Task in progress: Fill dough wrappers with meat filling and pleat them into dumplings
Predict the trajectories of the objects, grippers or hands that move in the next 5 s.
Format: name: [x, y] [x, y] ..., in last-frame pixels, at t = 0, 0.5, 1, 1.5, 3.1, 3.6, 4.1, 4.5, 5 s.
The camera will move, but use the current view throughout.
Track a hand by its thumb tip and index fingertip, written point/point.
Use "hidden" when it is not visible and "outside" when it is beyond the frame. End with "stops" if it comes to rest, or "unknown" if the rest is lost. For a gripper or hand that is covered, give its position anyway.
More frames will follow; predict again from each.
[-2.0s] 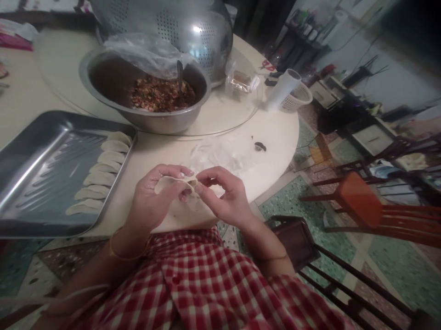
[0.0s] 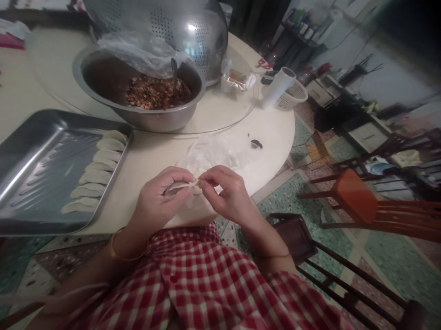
folded dumpling: [183, 187] [182, 185] [182, 183] [193, 184] [207, 204] [209, 208] [212, 212] [203, 207] [203, 205]
left hand: [191, 188]/[193, 183] [192, 184]/[189, 180] [192, 183]/[192, 180] [188, 176]/[194, 177] [205, 206]/[206, 198] [210, 208]/[208, 202] [211, 212]/[211, 200] [199, 205]/[202, 202] [192, 201]/[195, 199]
right hand: [202, 181]/[197, 185] [201, 184]/[191, 186] [198, 188]/[188, 183] [195, 187]/[190, 173] [214, 169]/[185, 160] [216, 172]/[184, 162] [217, 172]/[187, 163] [220, 175]/[194, 161] [228, 176]/[201, 158]

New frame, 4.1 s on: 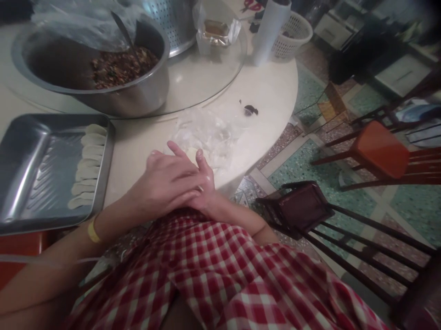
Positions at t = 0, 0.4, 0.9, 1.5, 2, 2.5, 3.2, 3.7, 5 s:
folded dumpling: [200, 189] [192, 185] [191, 184] [191, 184] [191, 182] [191, 179] [184, 183] [162, 193] [62, 133]
left hand: [197, 188]/[197, 177] [185, 184]/[190, 181] [178, 181]/[182, 178] [183, 181]/[184, 181] [177, 182]/[177, 184] [177, 182]/[175, 188] [175, 181]/[180, 173] [155, 192]/[164, 186] [50, 125]/[60, 129]
right hand: [199, 147]/[165, 143] [204, 150]/[173, 140] [212, 149]/[181, 135] [211, 150]/[183, 137] [214, 147]/[187, 132] [217, 144]/[190, 127] [204, 148]/[175, 133] [178, 155]/[145, 144] [180, 134]/[154, 124]

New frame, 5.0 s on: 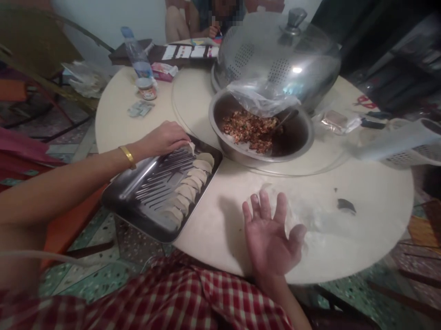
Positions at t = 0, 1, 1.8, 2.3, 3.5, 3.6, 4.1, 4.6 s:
left hand: [190, 142]/[189, 143] [186, 144]/[184, 143] [182, 146]/[176, 150] [192, 148]/[195, 149] [192, 147]/[194, 147] [191, 146]/[194, 146] [183, 148]/[179, 144] [182, 150]/[176, 149]
right hand: [306, 223]/[283, 197] [306, 226]/[282, 201] [303, 226]/[281, 201] [301, 224]/[280, 201] [299, 224]/[279, 201] [300, 224]/[279, 201] [333, 274]/[310, 240] [361, 299]/[343, 263]

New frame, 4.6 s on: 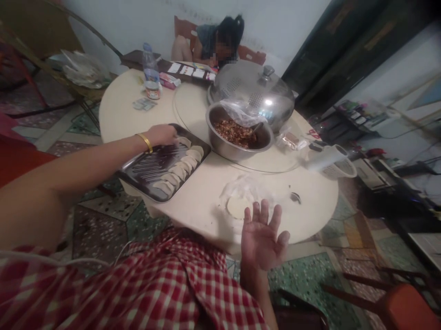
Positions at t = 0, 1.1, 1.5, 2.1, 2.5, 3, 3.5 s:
round dough wrapper: [238, 206] [238, 206] [238, 206] [245, 207] [247, 207] [250, 206] [240, 193]
left hand: [178, 142]/[172, 141] [240, 205]/[237, 205] [239, 205]/[240, 203] [242, 200]/[241, 197] [246, 201]/[240, 202] [245, 202]/[242, 202] [232, 171]/[251, 183]
right hand: [289, 231]/[280, 209] [254, 217]/[252, 210] [252, 213]/[250, 206] [253, 209]/[249, 203] [250, 208]/[247, 202] [247, 204]/[243, 205] [243, 182]/[240, 185]

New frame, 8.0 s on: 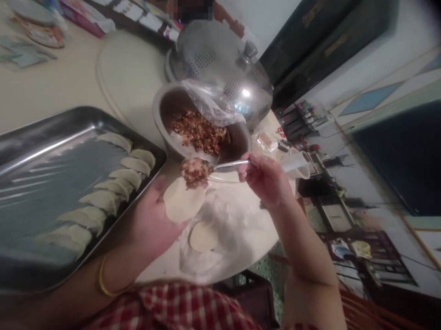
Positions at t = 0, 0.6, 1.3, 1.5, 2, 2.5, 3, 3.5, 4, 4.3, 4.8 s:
round dough wrapper: [183, 199] [187, 203] [186, 202] [186, 200] [187, 200] [187, 200] [187, 202] [188, 204] [188, 205] [196, 215] [205, 245]
metal spoon: [224, 166] [222, 213] [228, 211] [236, 216] [235, 218] [236, 206] [233, 191] [227, 132] [233, 130] stops
left hand: [168, 178]/[190, 169] [173, 181]/[201, 179] [172, 180]/[199, 177] [171, 181]/[198, 178] [170, 180]/[199, 178] [174, 179]/[198, 174] unknown
right hand: [248, 155]/[242, 159] [246, 232]/[235, 227] [258, 236]/[253, 232] [270, 243]/[262, 238] [265, 246]/[257, 240] [269, 229]/[264, 224] [264, 192]/[256, 188] [233, 127]/[229, 130] [284, 149]/[277, 141] [297, 228]/[286, 213] [267, 219]/[256, 215]

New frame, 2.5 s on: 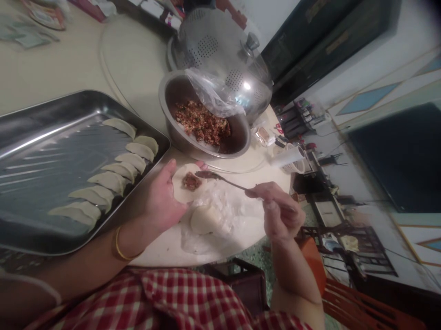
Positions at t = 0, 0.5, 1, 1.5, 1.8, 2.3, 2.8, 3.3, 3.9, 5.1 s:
round dough wrapper: [189, 182] [190, 185] [190, 187] [190, 188] [198, 196] [206, 222] [207, 228] [203, 240] [201, 227] [211, 219]
metal spoon: [236, 185] [234, 173] [228, 122] [234, 120] stops
right hand: [265, 204]/[260, 197] [261, 172]/[254, 170] [234, 117]/[231, 119] [281, 137]/[275, 131] [290, 212]/[281, 200] [262, 206]/[253, 203] [297, 239]/[276, 213] [222, 253]/[217, 217] [215, 265]/[218, 230] [242, 269]/[233, 231]

